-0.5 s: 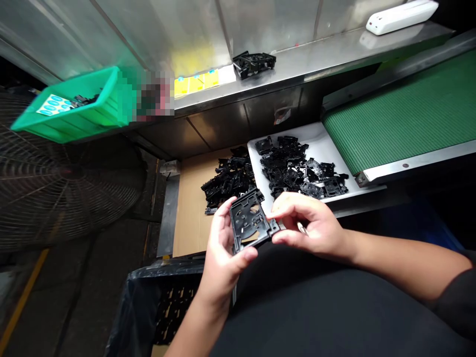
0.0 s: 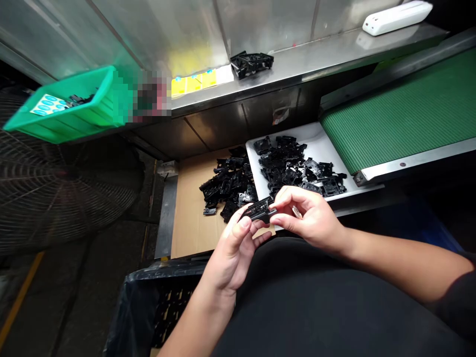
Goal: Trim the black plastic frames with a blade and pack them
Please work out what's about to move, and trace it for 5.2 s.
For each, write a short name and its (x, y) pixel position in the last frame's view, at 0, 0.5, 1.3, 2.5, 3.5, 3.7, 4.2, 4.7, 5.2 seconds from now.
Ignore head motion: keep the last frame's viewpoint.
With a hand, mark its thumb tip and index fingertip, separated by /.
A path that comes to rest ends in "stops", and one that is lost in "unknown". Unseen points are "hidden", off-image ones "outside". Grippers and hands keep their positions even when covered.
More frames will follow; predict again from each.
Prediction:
black plastic frame: (258, 211) (250, 228) (242, 216) (234, 194) (203, 224) (184, 244) (117, 313) (99, 328) (92, 308)
slim metal trimming blade: (301, 230) (301, 234) (305, 213) (295, 185) (261, 202) (252, 222) (193, 281) (168, 297) (165, 276)
left hand: (249, 217)/(256, 205) (262, 256)/(222, 201) (266, 255)/(203, 214) (258, 228)/(203, 180) (234, 254)/(168, 219) (219, 277)/(147, 241) (157, 348)/(66, 316) outside/(46, 331) (131, 341)/(41, 310)
right hand: (271, 223)/(279, 214) (281, 253)/(274, 236) (279, 232)/(271, 216) (270, 213)/(268, 191) (239, 232)/(230, 211) (225, 251)/(222, 241) (161, 316)/(178, 298) (141, 334)/(138, 307) (140, 313)/(125, 290)

